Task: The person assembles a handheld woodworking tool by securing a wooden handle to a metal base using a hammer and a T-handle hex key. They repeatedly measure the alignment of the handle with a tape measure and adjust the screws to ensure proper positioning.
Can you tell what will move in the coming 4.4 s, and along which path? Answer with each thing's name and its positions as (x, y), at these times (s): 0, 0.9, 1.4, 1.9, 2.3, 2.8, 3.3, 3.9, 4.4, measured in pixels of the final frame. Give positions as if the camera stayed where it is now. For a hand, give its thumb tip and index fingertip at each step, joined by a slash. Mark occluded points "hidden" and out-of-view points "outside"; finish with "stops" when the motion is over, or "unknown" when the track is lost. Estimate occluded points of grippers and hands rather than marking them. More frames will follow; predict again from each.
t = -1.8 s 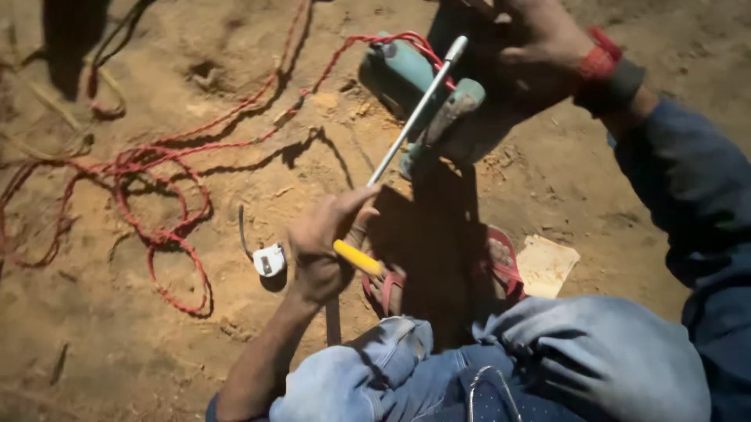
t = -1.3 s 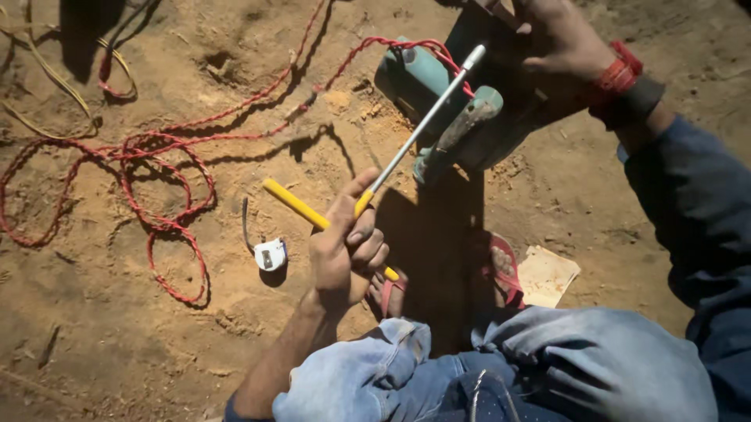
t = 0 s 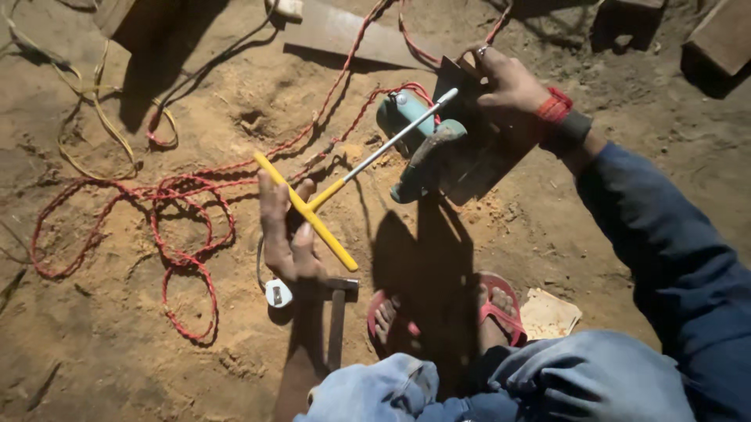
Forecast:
yellow T-handle wrench: (338, 185) (325, 188) stops
teal power saw with metal plate and wooden guide: (452, 135) (437, 159) (454, 197) (450, 206) stops
hammer with wooden handle: (337, 322) (337, 322) (337, 322) (337, 322) (336, 322) (328, 303) (357, 282) (348, 282) (337, 290)
left hand: (303, 226)/(286, 191) (380, 192)/(370, 171) (422, 237)/(426, 231) (414, 249)/(420, 241) (348, 325)/(323, 312) (336, 317)/(319, 279) (365, 259)/(363, 227) (360, 261)/(355, 231) (348, 258)/(345, 227)
right hand: (466, 98)/(455, 45) (442, 134)/(430, 113) (455, 247)/(437, 224) (458, 262)/(431, 240) (472, 269)/(462, 254) (463, 276)/(461, 263) (460, 263)/(464, 260) (459, 268)/(460, 260) (454, 258)/(456, 252)

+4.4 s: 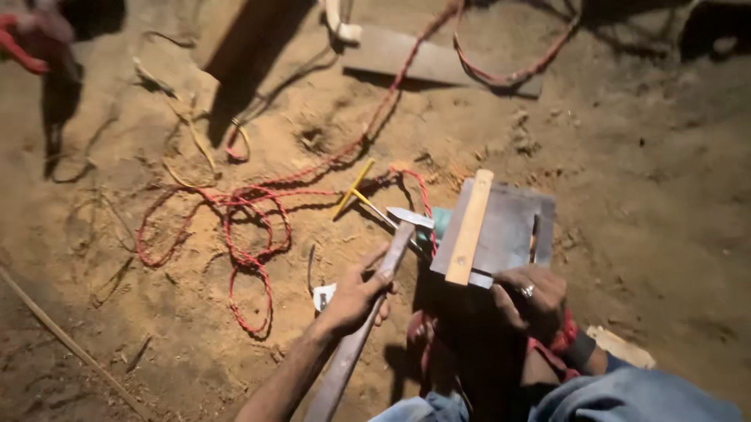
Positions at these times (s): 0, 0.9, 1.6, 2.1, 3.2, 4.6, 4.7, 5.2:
hammer with wooden handle: (370, 307) (369, 321) (388, 335) (377, 320) (363, 323) (337, 255) stops
left hand: (389, 275)/(389, 243) (395, 277)/(395, 244) (432, 252)/(436, 206) (428, 248)/(428, 201) (389, 285)/(388, 252) (350, 195)/(349, 169) (344, 187)/(345, 160) (354, 193)/(352, 162)
right hand: (496, 284)/(498, 277) (496, 277)/(497, 270) (495, 275)/(496, 268) (497, 274)/(498, 269) (494, 281)/(494, 276) (488, 270)/(489, 264) stops

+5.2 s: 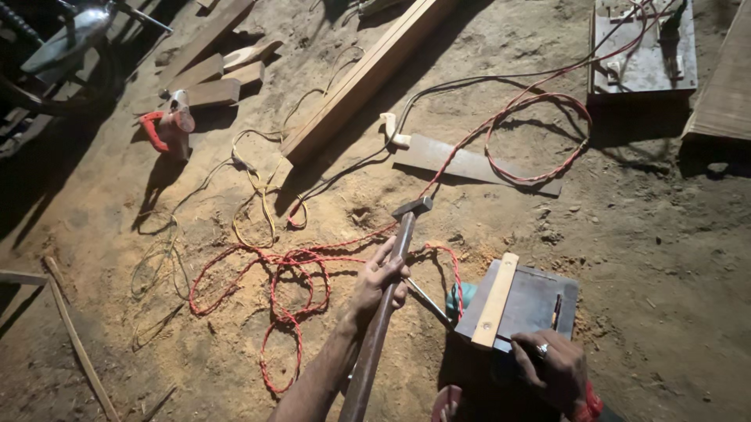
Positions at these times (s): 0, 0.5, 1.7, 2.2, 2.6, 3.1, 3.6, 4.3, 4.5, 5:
hammer with wooden handle: (385, 299) (386, 301) (386, 302) (376, 290) (370, 292) (370, 304) (376, 315) (397, 325) (406, 329) (429, 327)
left hand: (397, 260)/(397, 236) (401, 261)/(400, 237) (408, 257)/(395, 228) (398, 242)/(382, 209) (396, 256)/(386, 218) (400, 269)/(393, 232) (407, 277)/(401, 246) (428, 299)/(427, 269) (431, 300)/(427, 273) (459, 298)/(458, 274)
right hand: (517, 345)/(518, 338) (517, 346)/(518, 339) (516, 344)/(518, 337) (515, 348)/(518, 339) (515, 351)/(516, 342) (514, 350)/(516, 340) (508, 362)/(505, 330) (512, 360)/(472, 329) (512, 376)/(475, 340) (510, 387)/(471, 354)

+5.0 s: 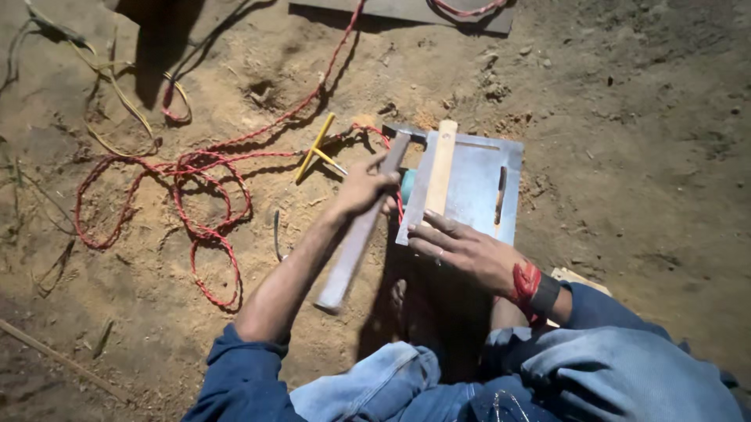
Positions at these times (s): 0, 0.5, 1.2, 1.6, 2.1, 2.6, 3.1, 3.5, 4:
hammer with wooden handle: (367, 213) (366, 209) (371, 212) (373, 210) (373, 211) (325, 225) (356, 292) (364, 284) (364, 284)
white tape measure: (293, 266) (293, 266) (293, 266) (293, 266) (293, 266) (293, 266) (293, 266) (293, 258) (362, 200)
left hand: (396, 177)/(394, 148) (391, 174)/(389, 149) (403, 176)/(401, 153) (403, 173)/(404, 150) (404, 174)/(403, 150) (348, 216)/(330, 179) (367, 289)/(352, 282) (319, 251)/(299, 232) (387, 207)/(374, 150)
right hand: (453, 259)/(414, 238) (447, 265)/(412, 243) (448, 267)/(410, 245) (447, 266)/(412, 245) (448, 262)/(413, 242) (451, 260)/(418, 237) (469, 247)/(459, 231) (480, 229)/(478, 219) (484, 171)/(476, 153)

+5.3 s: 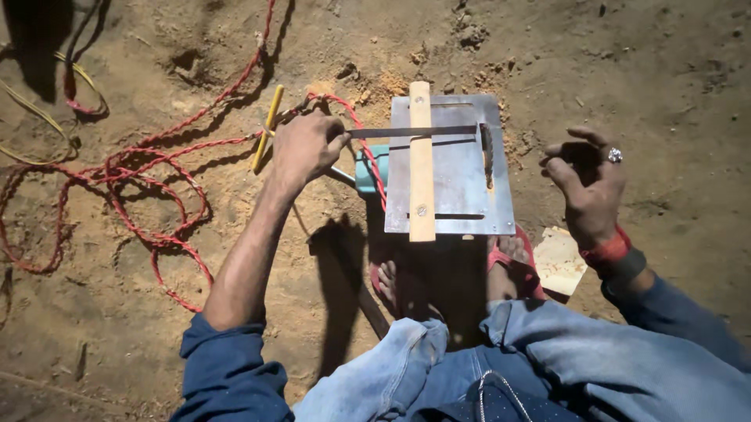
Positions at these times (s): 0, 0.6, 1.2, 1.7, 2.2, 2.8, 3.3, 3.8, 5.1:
white tape measure: (315, 135) (327, 139) (327, 142) (329, 143) (317, 184) (324, 185) (324, 182) (326, 179) (305, 219)
left hand: (352, 138)/(343, 134) (359, 143)/(350, 137) (361, 143)/(349, 138) (361, 143)/(348, 140) (348, 185)/(338, 183) (353, 184)/(343, 185) (354, 181)/(347, 180) (356, 181)/(348, 176) (322, 201)/(304, 175)
right hand: (557, 162)/(573, 131) (473, 235)/(480, 217) (460, 240)/(432, 216) (462, 238)/(438, 218) (460, 246)/(437, 229) (461, 241)/(437, 225) (468, 242)/(439, 224) stops

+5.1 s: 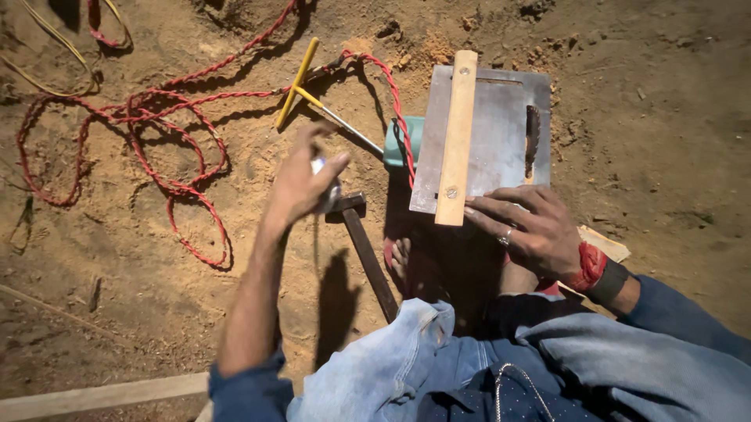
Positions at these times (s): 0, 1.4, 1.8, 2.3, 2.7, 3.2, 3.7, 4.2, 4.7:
hammer with wooden handle: (367, 258) (319, 221) (293, 177) (311, 191) (296, 193) (282, 204) (355, 267) (360, 254) (360, 254)
white tape measure: (326, 185) hidden hidden (316, 242) (316, 242) (316, 242) (316, 242) (307, 235) (457, 250)
left hand: (346, 169)/(330, 138) (398, 226)/(435, 205) (443, 225)/(464, 196) (444, 232)/(460, 208) (441, 232)/(442, 213) (410, 232)/(440, 206) (347, 213)/(329, 198) (323, 234)/(291, 207) (475, 277)/(497, 208)
right hand: (501, 229)/(468, 209) (487, 225)/(486, 211) (483, 224)/(486, 208) (482, 225)/(483, 208) (482, 225)/(481, 205) (486, 223)/(484, 212) (491, 219)/(488, 209) (494, 238)/(500, 215) (489, 243)/(491, 217)

